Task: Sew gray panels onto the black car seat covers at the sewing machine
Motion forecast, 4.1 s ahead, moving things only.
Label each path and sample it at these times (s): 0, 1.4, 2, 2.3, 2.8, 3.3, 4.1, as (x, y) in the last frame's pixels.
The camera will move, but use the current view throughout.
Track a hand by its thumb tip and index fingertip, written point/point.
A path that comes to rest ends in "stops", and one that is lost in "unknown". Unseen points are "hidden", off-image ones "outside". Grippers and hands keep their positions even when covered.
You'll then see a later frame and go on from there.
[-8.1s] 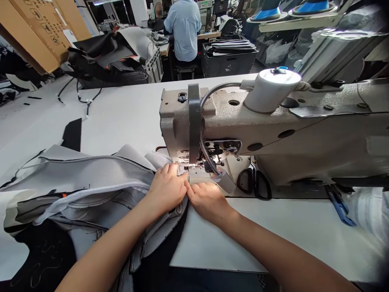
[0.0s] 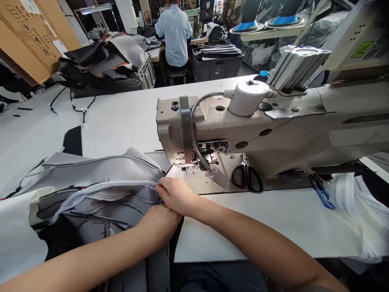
gray and black car seat cover: (94, 211) (98, 213) (104, 205) (100, 203) (78, 215) (67, 225) (90, 206)
left hand: (172, 217)/(176, 217) (171, 208)/(180, 185) (173, 187)/(180, 174) (172, 199)/(180, 181) (148, 227)/(158, 182) (142, 217)/(152, 201) (164, 211)/(173, 200)
right hand: (159, 189)/(162, 194) (180, 237)/(171, 224) (182, 218)/(175, 202) (176, 236)/(172, 221) (124, 281)/(119, 244) (161, 260)/(150, 263) (152, 178)/(147, 182)

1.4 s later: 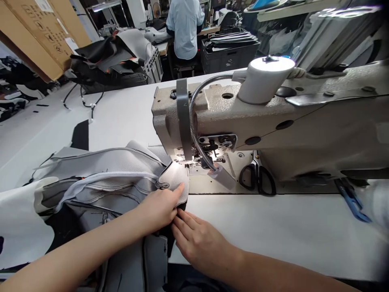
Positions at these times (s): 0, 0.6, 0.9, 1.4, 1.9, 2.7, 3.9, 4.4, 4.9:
gray and black car seat cover: (97, 207) (103, 200) (98, 198) (78, 208) (68, 216) (90, 200) (105, 191) (107, 193) (112, 192)
left hand: (171, 206)/(182, 183) (175, 184)/(182, 171) (173, 197)/(182, 179) (146, 225)/(158, 179) (142, 213)/(152, 198) (164, 209)/(174, 198) (177, 185)/(185, 171) (180, 182)/(182, 185) (177, 196)/(180, 173)
right hand: (179, 237)/(170, 223) (182, 217)/(176, 201) (174, 236)/(171, 220) (117, 280)/(115, 239) (157, 261)/(146, 261) (153, 175)/(147, 178) (184, 207)/(176, 197) (185, 206)/(178, 198) (187, 201)/(183, 200)

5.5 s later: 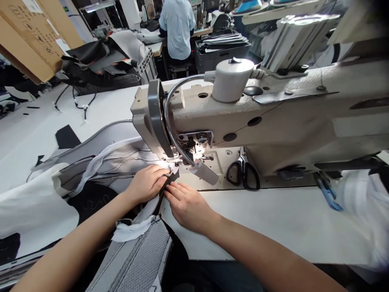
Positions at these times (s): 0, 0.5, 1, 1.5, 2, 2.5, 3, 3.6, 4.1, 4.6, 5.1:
gray and black car seat cover: (97, 195) (87, 191) (82, 190) (87, 191) (45, 227) (103, 174) (75, 191) (27, 220) (30, 215) (26, 218) (53, 201)
blue thread snips: (328, 193) (328, 193) (328, 193) (328, 193) (328, 193) (328, 193) (315, 201) (163, 207) (161, 196) (162, 179) (209, 174)
left hand: (165, 176)/(170, 173) (167, 176)/(169, 170) (166, 180)/(169, 172) (162, 177)/(166, 176) (139, 192)/(138, 189) (147, 172)/(148, 163) unknown
right hand: (172, 204)/(164, 192) (169, 203)/(163, 187) (170, 204)/(162, 190) (170, 200)/(161, 183) (153, 208)/(146, 196) (278, 210)/(262, 199) (323, 207)/(313, 193) (164, 206)/(153, 192) (156, 190)/(155, 196) (160, 183)/(165, 181) (211, 173)/(207, 165)

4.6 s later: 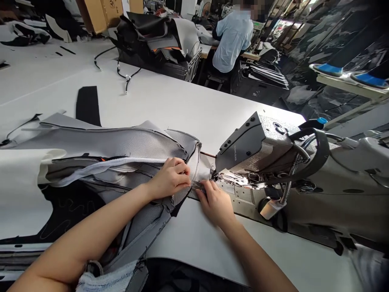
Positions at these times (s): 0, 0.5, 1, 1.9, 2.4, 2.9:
gray and black car seat cover: (97, 182) (121, 173) (122, 181) (122, 181) (122, 181) (112, 183)
blue thread snips: (198, 185) (245, 198) (269, 206) (248, 197) hidden hidden
left hand: (190, 181)/(188, 183) (190, 181)/(186, 185) (237, 238)/(241, 214) (241, 227)/(247, 205) (198, 234)/(208, 232) (181, 208)/(189, 208)
right hand: (199, 188)/(200, 187) (248, 199)/(243, 189) (262, 206)/(260, 191) (248, 196)/(244, 193) (234, 194)/(232, 184) (227, 182)/(227, 186)

